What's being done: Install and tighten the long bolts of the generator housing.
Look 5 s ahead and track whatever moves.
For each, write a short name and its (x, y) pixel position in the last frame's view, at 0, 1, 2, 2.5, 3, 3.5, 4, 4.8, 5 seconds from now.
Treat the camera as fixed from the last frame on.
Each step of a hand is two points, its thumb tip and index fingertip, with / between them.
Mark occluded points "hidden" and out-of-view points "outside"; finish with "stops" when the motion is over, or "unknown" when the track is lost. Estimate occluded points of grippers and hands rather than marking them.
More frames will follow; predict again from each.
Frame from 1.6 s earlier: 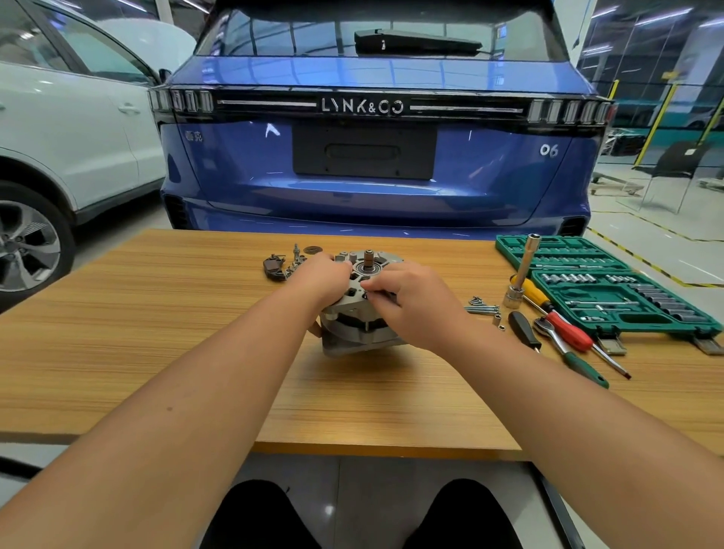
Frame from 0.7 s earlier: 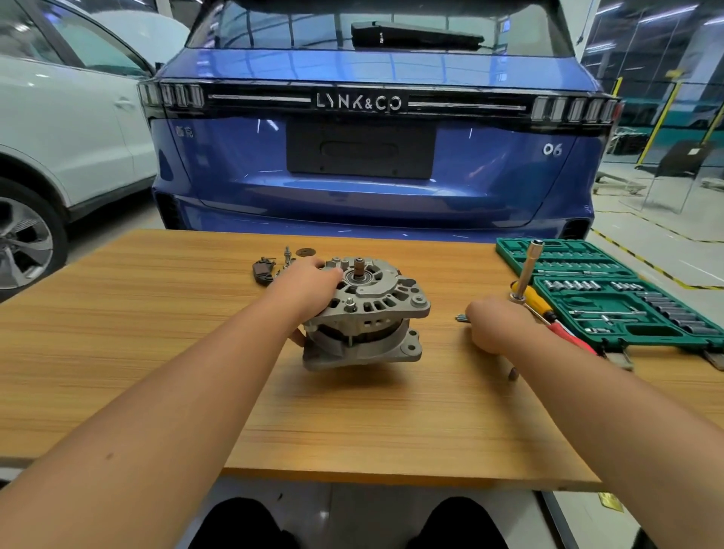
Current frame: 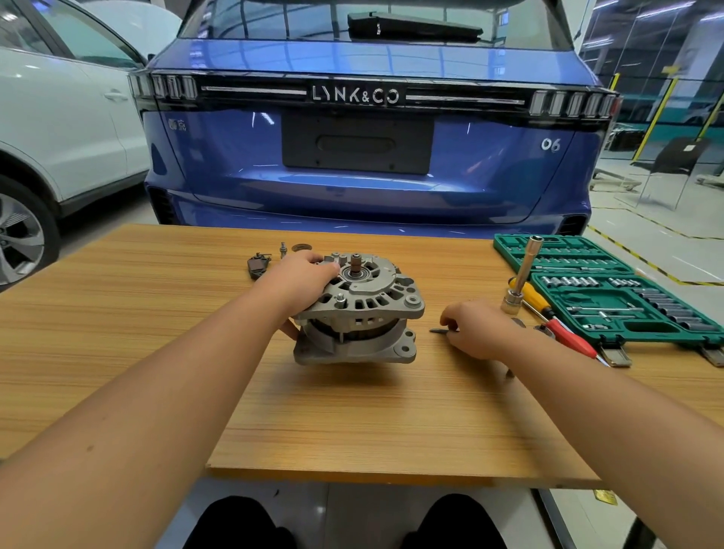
long steel bolt: (441, 331) (408, 267) (389, 292) (384, 297) hidden hidden hidden hidden hidden
long steel bolt: (472, 318) (472, 318) (472, 318) (472, 318) (472, 318) (462, 315) (449, 336) (438, 263) (426, 293)
left hand: (336, 262)/(323, 256) (383, 269)/(349, 245) (382, 272)/(349, 245) (378, 256)/(360, 220) (374, 260)/(361, 243) (373, 249)/(362, 242) (369, 252)/(365, 245) (386, 257)/(358, 250) (389, 271)/(362, 249)
right hand: (450, 331)/(442, 321) (407, 239)/(398, 222) (393, 293)/(385, 282) (417, 265)/(405, 250) (486, 318)/(477, 316) (478, 319)/(470, 316) (461, 332)/(447, 329) (447, 257)/(459, 238) (431, 252)/(437, 238)

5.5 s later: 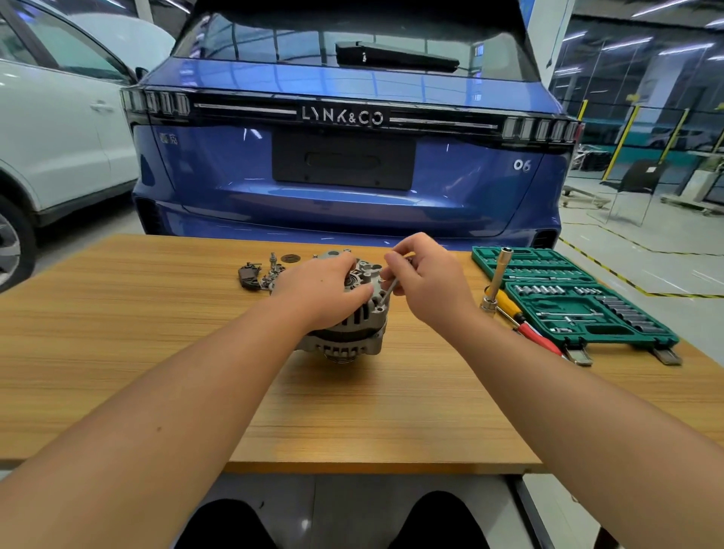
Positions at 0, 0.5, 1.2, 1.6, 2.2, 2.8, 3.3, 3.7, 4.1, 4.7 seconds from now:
long steel bolt: (389, 291) (386, 297) (376, 301) (371, 308) (334, 324) (334, 324) (334, 324) hidden hidden hidden
long steel bolt: hidden hidden (456, 316) (456, 316) (456, 316) (429, 319) (422, 254) (409, 262) (389, 265) (384, 285)
left hand: (372, 281)/(353, 257) (372, 280)/(354, 260) (371, 281)/(354, 261) (361, 278)/(355, 254) (385, 275)/(351, 258) (375, 262)/(358, 263) (372, 269)/(357, 252) stops
right hand: (388, 251)/(389, 256) (375, 264)/(382, 271) (380, 305)/(376, 300) (379, 305)/(368, 300) (472, 319)/(470, 322) (444, 331)/(443, 331) (424, 252)/(415, 248) (402, 256)/(401, 244) (391, 262)/(383, 245) (397, 292)/(384, 272)

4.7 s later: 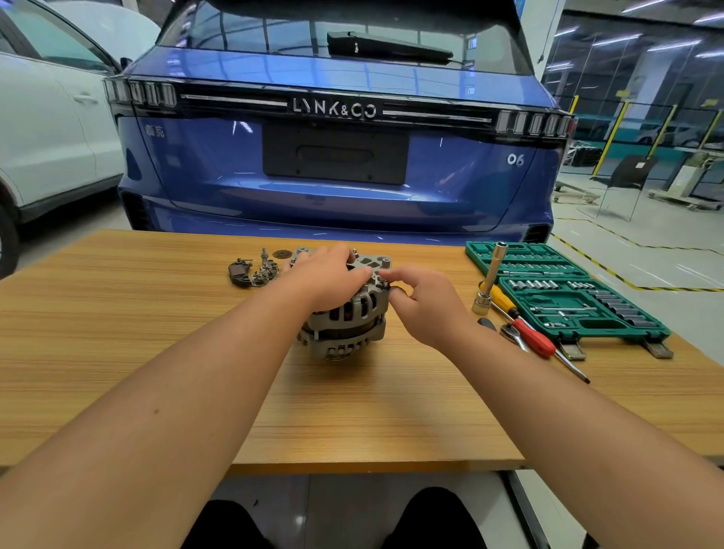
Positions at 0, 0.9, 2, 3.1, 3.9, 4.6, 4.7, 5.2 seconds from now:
black-handled socket driver: (488, 325) (488, 325) (488, 325) (510, 306) (508, 294) (492, 305) (495, 306) (487, 308)
small steel socket: hidden hidden (485, 336) (479, 336) (469, 349) stops
left hand: (369, 266)/(351, 257) (360, 246)/(347, 252) (481, 328)/(481, 321) (476, 335)/(467, 335) (466, 349)/(457, 352) (472, 347)/(460, 353) stops
right hand: (392, 287)/(378, 267) (390, 274)/(377, 265) (524, 327)/(513, 327) (497, 288)/(492, 283) (500, 278)/(515, 251) (476, 299)/(497, 269) (480, 301)/(503, 273) (472, 303)/(488, 271)

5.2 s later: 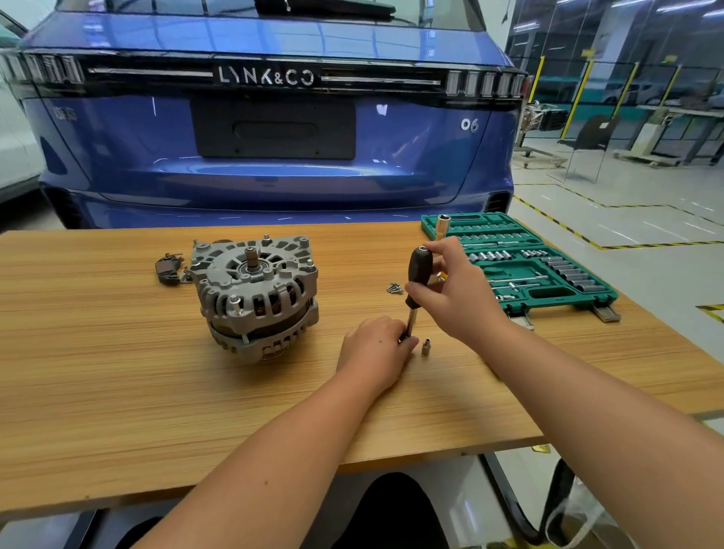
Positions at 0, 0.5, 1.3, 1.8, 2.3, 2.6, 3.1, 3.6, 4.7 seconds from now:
black-handled socket driver: (415, 291) (414, 291) (390, 306) (377, 316) (378, 316) (378, 316) (373, 319) (357, 318) (237, 197)
green-handled ratchet wrench: hidden (481, 338) (461, 306) (441, 298) (430, 291) (434, 287) (454, 284) (430, 254) (297, 70)
small steel socket: (404, 338) hidden hidden hidden hidden hidden hidden hidden (248, 293)
left hand: (414, 332)/(404, 343) (412, 326)/(408, 339) (395, 343)/(386, 352) (382, 356)/(374, 362) (379, 356)/(375, 360) (379, 356)/(373, 361) (374, 356)/(373, 361) (370, 359)/(358, 354) (271, 320)/(250, 278)
right hand: (406, 284)/(420, 249) (461, 285)/(467, 294) (417, 281)/(411, 249) (391, 286)/(376, 263) (390, 281)/(371, 266) (398, 288)/(374, 265) (343, 341)/(373, 353) (348, 231)/(331, 262) (229, 81)/(212, 110)

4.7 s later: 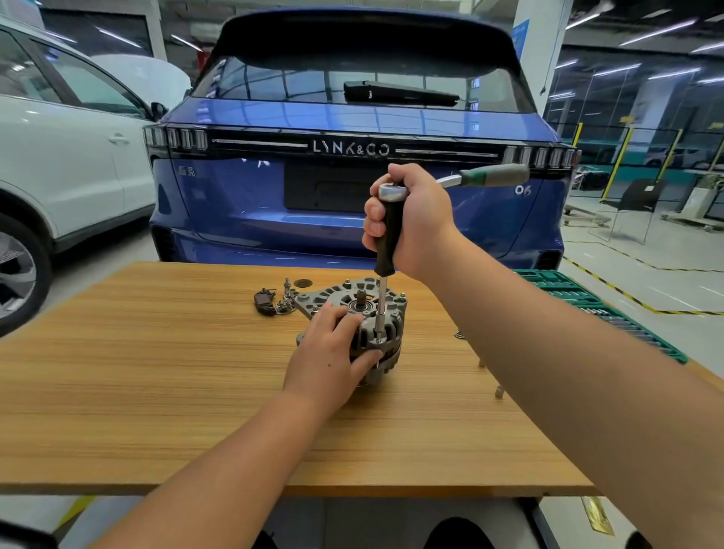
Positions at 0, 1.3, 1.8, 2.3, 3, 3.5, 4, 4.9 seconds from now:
silver alternator: (356, 328) (355, 330) (354, 331) (353, 331) (354, 329) (361, 320) (364, 315) (366, 314)
black-handled socket driver: (386, 255) (398, 255) (395, 251) (400, 269) (401, 249) (402, 246) (408, 249) (403, 251)
green-handled ratchet wrench: (458, 180) (357, 177) (467, 185) (342, 192) (435, 181) (469, 199) (367, 173) (479, 186)
small steel socket: (380, 326) (396, 329) (395, 330) hidden hidden hidden hidden hidden
left hand: (377, 351)/(359, 315) (405, 304)/(408, 315) (404, 305)/(408, 319) (405, 304)/(409, 322) (405, 304)/(409, 320) (405, 299)/(411, 311) (406, 300)/(413, 314) (407, 301)/(412, 317)
right hand: (386, 175)/(378, 195) (376, 184)/(369, 203) (403, 174)/(408, 163) (367, 199)/(370, 164) (405, 177)/(390, 176) (446, 173)/(404, 174) (397, 180)/(401, 178) (399, 204)/(413, 182)

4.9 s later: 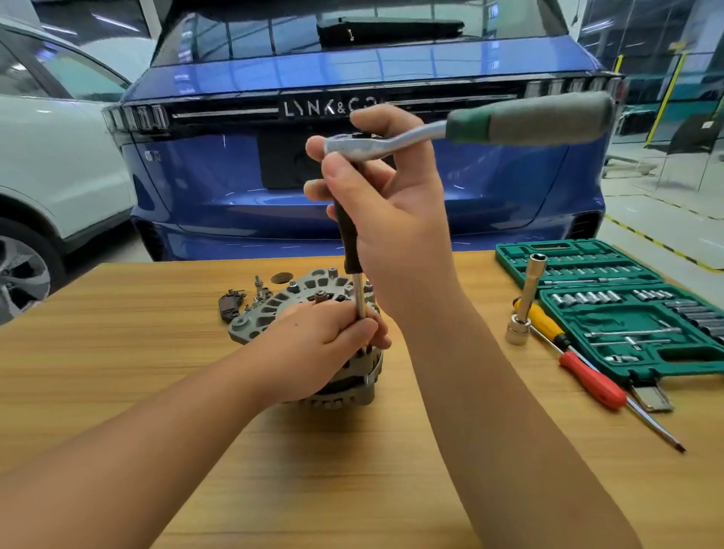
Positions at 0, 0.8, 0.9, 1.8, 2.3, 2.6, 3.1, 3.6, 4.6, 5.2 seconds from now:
black-handled socket driver: (352, 249) (362, 292) (361, 293) (364, 254) (377, 266) (359, 248) (352, 238) (386, 249) (361, 255) (364, 244)
green-handled ratchet wrench: (464, 127) (273, 131) (278, 131) (387, 175) (328, 118) (323, 128) (262, 163) (317, 119) (254, 189) (444, 136)
left hand: (375, 316)/(380, 342) (381, 316)/(393, 336) (381, 316)/(389, 341) (377, 317)/(393, 328) (383, 312)/(386, 343) (379, 318)/(395, 332) (375, 316)/(389, 327) (380, 320)/(391, 333) (380, 317)/(389, 343) (380, 320)/(395, 323)
right hand: (329, 173)/(344, 131) (311, 145)/(347, 142) (315, 150)/(350, 145) (347, 174)/(327, 136) (349, 146)/(376, 132) (351, 138)/(316, 147) (346, 160)/(300, 130) (353, 147)/(376, 128) (324, 154)/(345, 133) (346, 159)/(359, 140)

